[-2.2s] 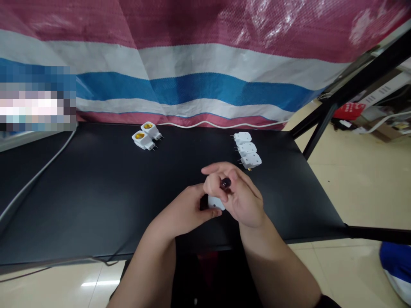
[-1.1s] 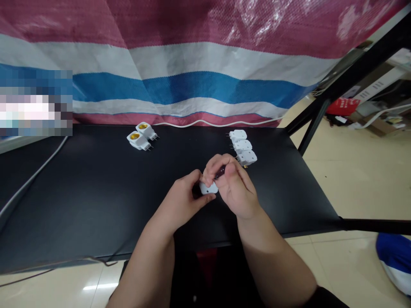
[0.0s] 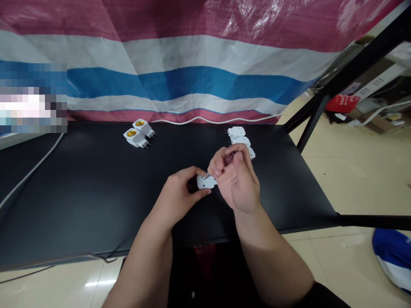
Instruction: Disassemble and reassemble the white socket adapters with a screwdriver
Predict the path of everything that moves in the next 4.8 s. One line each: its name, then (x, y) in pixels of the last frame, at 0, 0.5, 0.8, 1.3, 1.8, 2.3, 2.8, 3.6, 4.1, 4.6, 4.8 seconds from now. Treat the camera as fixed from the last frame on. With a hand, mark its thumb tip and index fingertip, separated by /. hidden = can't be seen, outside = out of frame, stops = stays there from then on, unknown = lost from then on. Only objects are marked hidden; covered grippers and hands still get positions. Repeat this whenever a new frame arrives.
white socket adapter body: (206, 182) (205, 183) (205, 183) (208, 190) (207, 192) (209, 189) (206, 192) (206, 192) (204, 193) (202, 186) (201, 186)
white adapter back cover: (206, 181) (205, 182) (205, 183) (208, 189) (207, 192) (209, 188) (206, 192) (206, 192) (204, 192) (202, 186) (201, 185)
small screwdriver with purple handle: (222, 164) (218, 169) (215, 169) (209, 175) (218, 181) (215, 176) (216, 181) (223, 180) (223, 175) (229, 164) (228, 164)
left hand: (209, 189)/(208, 177) (209, 188)/(209, 180) (209, 187)/(209, 181) (211, 193)/(213, 188) (213, 194)/(212, 194) (211, 192)/(212, 188) (213, 194)/(211, 194) (212, 195)/(214, 193) (205, 200)/(212, 194) (209, 191)/(209, 183) (208, 190)/(212, 180)
right hand: (235, 151)/(229, 156) (222, 162)/(220, 162) (212, 167)/(216, 164) (216, 168)/(199, 179) (224, 161)/(211, 184) (208, 180)/(196, 161) (220, 177)/(212, 171) (231, 158)/(214, 175) (237, 154)/(218, 175) (249, 142)/(233, 158) (249, 140)/(232, 158)

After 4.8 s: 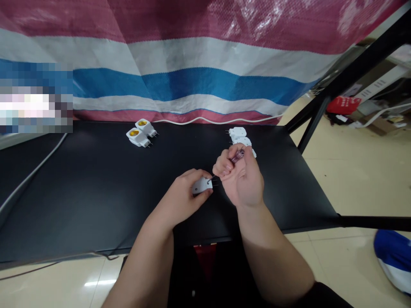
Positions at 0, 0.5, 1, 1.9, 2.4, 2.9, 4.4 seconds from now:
small screwdriver with purple handle: (230, 163) (218, 171) (217, 177) (222, 174) (222, 172) (226, 164) (219, 176)
left hand: (210, 190)/(214, 180) (211, 191)/(217, 182) (211, 193)/(214, 191) (211, 193)/(214, 185) (210, 194)/(214, 187) (211, 193)/(218, 186) (212, 194)/(217, 190)
right hand: (251, 140)/(234, 158) (206, 172)/(205, 168) (222, 167)/(208, 177) (234, 158)/(218, 168) (230, 166)/(217, 164) (237, 148)/(228, 157) (227, 162)/(207, 178)

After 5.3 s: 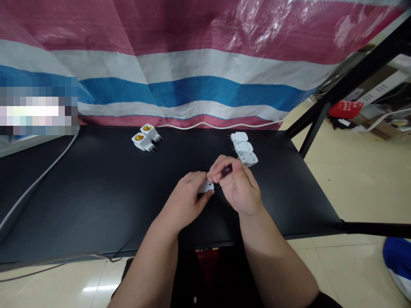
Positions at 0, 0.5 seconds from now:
small screwdriver with purple handle: (223, 173) (234, 167)
right hand: (234, 160)/(216, 176) (253, 150)/(247, 159)

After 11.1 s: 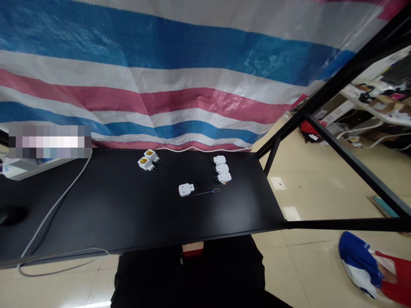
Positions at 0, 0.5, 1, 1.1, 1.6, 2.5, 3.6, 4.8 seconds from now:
white socket adapter body: (186, 190) (186, 190) (186, 190) (186, 190) (186, 190) (188, 183) (187, 180) (185, 177)
white adapter back cover: (186, 188) (186, 188) (186, 188) (186, 188) (186, 188) (190, 180) (189, 177) (184, 175)

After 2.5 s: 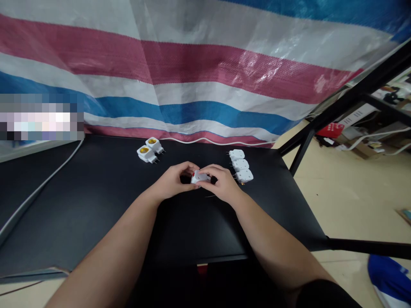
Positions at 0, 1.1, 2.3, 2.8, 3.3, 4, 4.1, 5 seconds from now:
white socket adapter body: (199, 180) (197, 176) (195, 172) (195, 175) (194, 174) stops
white adapter back cover: (202, 176) (201, 172) (195, 169) (194, 173) (184, 161) (181, 168) (181, 169) (188, 173)
left hand: (199, 189)/(200, 173) (197, 183)/(197, 176) (197, 179)/(197, 166) (196, 182)/(195, 170) (189, 166)/(184, 159) (185, 176)/(189, 163) (190, 178)/(193, 164) (195, 177)/(196, 173)
right hand: (198, 184)/(197, 176) (201, 178)/(199, 171) (204, 173)/(204, 169) (201, 175)/(205, 175) (201, 174)/(206, 173) (202, 177)/(205, 173) (202, 177)/(204, 173) (204, 175)/(208, 172)

